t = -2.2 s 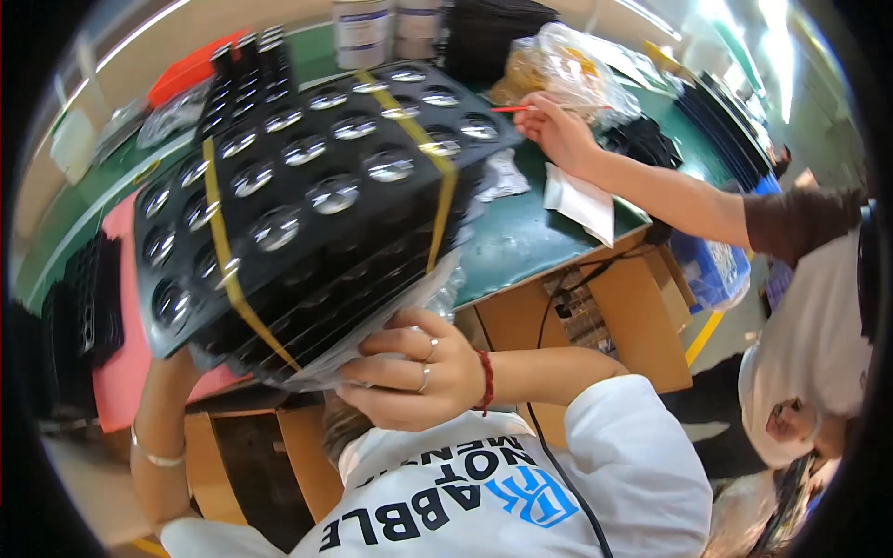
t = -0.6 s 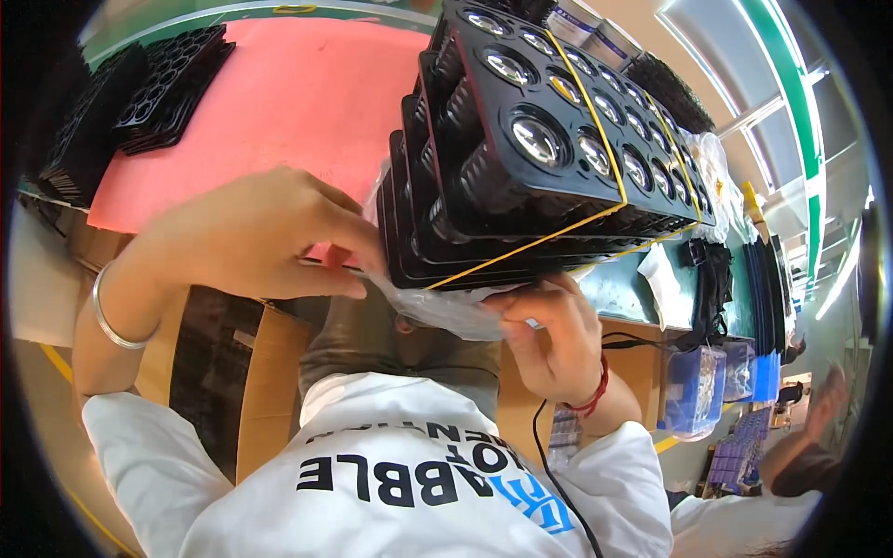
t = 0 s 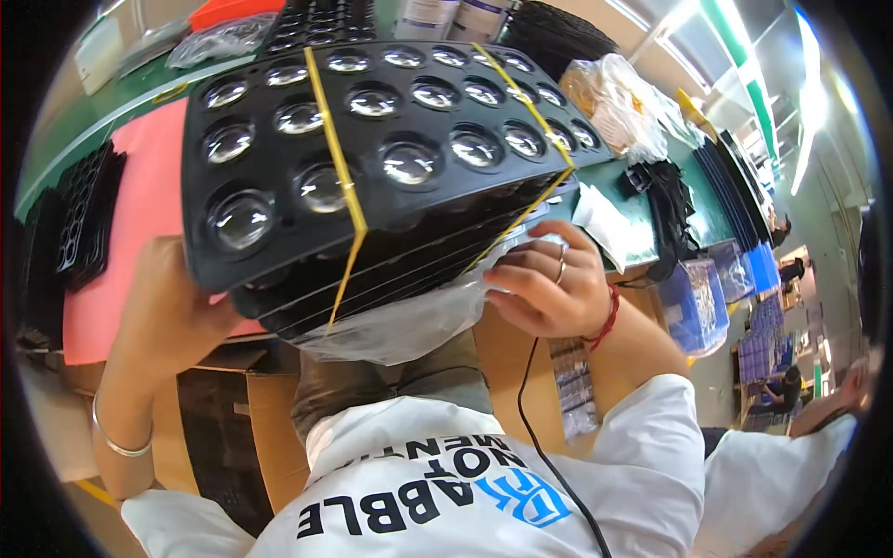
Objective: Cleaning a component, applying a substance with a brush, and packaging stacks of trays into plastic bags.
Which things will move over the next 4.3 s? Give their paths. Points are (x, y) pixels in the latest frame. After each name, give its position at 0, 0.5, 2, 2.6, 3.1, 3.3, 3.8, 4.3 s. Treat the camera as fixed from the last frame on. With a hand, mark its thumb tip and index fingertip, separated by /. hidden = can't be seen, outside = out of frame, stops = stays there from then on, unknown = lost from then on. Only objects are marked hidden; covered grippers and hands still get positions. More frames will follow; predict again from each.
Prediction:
banded stack of black trays: (384, 181) (379, 185) (409, 159) (414, 148) (403, 149) (399, 150) (396, 170) (391, 169)
left hand: (230, 284)/(240, 263) (225, 294)/(211, 225) (252, 159)/(242, 184) (258, 172)/(246, 195) (286, 345)/(270, 374) (266, 308)/(259, 354) (233, 274)/(238, 324) (226, 208)/(238, 239)
right hand: (495, 288)/(494, 277) (543, 253)/(532, 247) (561, 185)/(549, 149) (479, 167)/(463, 136) (542, 213)/(543, 221) (548, 204)/(544, 214) (566, 187)/(557, 192) (541, 185)/(509, 138)

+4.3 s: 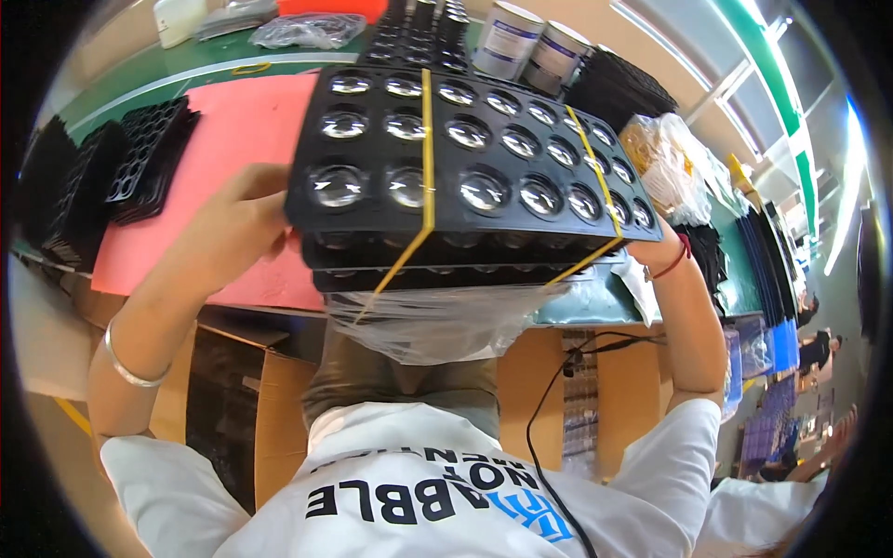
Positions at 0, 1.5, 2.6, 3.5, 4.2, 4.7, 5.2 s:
banded stack of black trays: (460, 188) (479, 180) (474, 183) (477, 195) (485, 189) (476, 188) (470, 181)
large clear plastic bag with label: (433, 321) (445, 311) (444, 306) (453, 296) (469, 276) (459, 273) (451, 267)
left hand: (309, 188)/(310, 218) (312, 163)/(310, 174) (302, 213)/(277, 211) (295, 223)/(281, 271) (262, 175)/(254, 231) (271, 131)/(246, 192) (327, 89)/(325, 132)
right hand: (588, 228)/(566, 180) (568, 145)/(555, 136) (601, 200)/(591, 173) (614, 219)/(624, 227) (634, 246)/(625, 243) (617, 193)/(610, 217) (598, 139)/(588, 138)

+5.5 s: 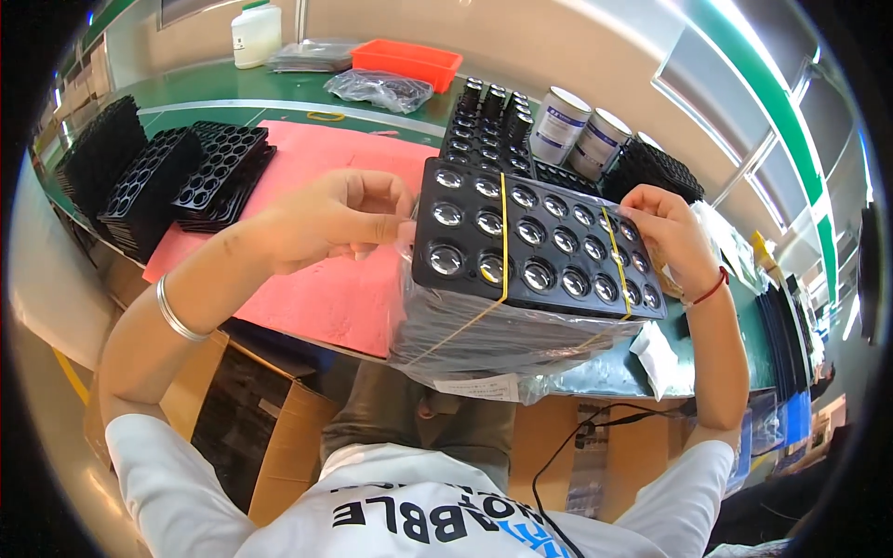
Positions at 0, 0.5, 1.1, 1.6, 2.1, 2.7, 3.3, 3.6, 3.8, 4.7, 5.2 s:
banded stack of black trays: (523, 268) (526, 264) (522, 266) (526, 264) (514, 262) (508, 271) (523, 279) (512, 277) (507, 278) (510, 262) (476, 258)
large clear plastic bag with label: (502, 335) (508, 329) (508, 327) (512, 317) (504, 307) (499, 318) (524, 288) (512, 287) (509, 278) (526, 229) (504, 201)
left hand: (414, 220)/(407, 216) (411, 171)/(395, 184) (382, 175)/(359, 174) (355, 222)/(311, 244) (357, 174)/(315, 204) (317, 216)/(322, 217) (372, 175)/(342, 178) (378, 171)/(371, 183) (372, 141)/(391, 160) outside/(373, 13) outside
right hand: (622, 210)/(621, 217) (633, 207)/(635, 214) (649, 238)/(646, 217) (667, 232)/(654, 212) (659, 220)/(646, 219) (668, 297)/(660, 300) (696, 234)/(677, 228) (646, 236)/(638, 227) (656, 207)/(640, 206) (713, 107)/(690, 96) (756, 73)/(745, 72)

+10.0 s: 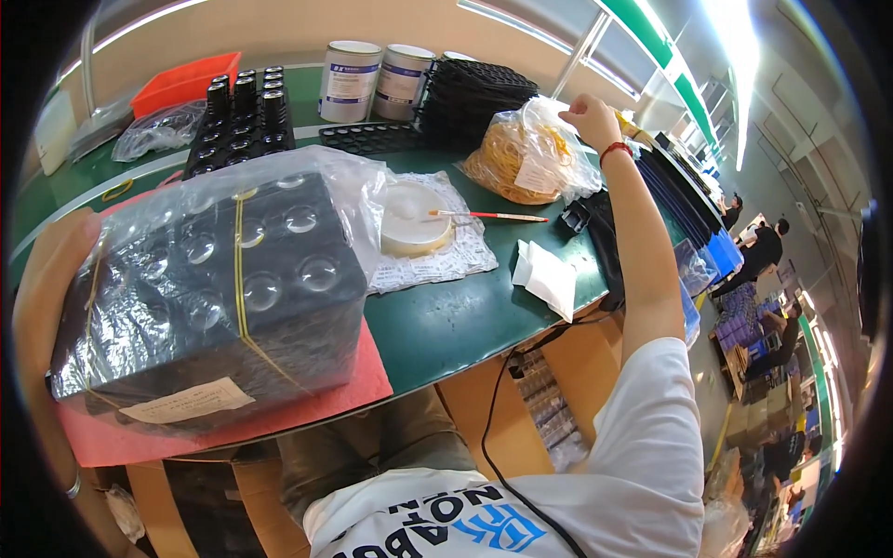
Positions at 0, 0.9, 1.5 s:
right hand: (561, 115)/(572, 115) (557, 101)/(560, 101) (572, 99)/(574, 98)

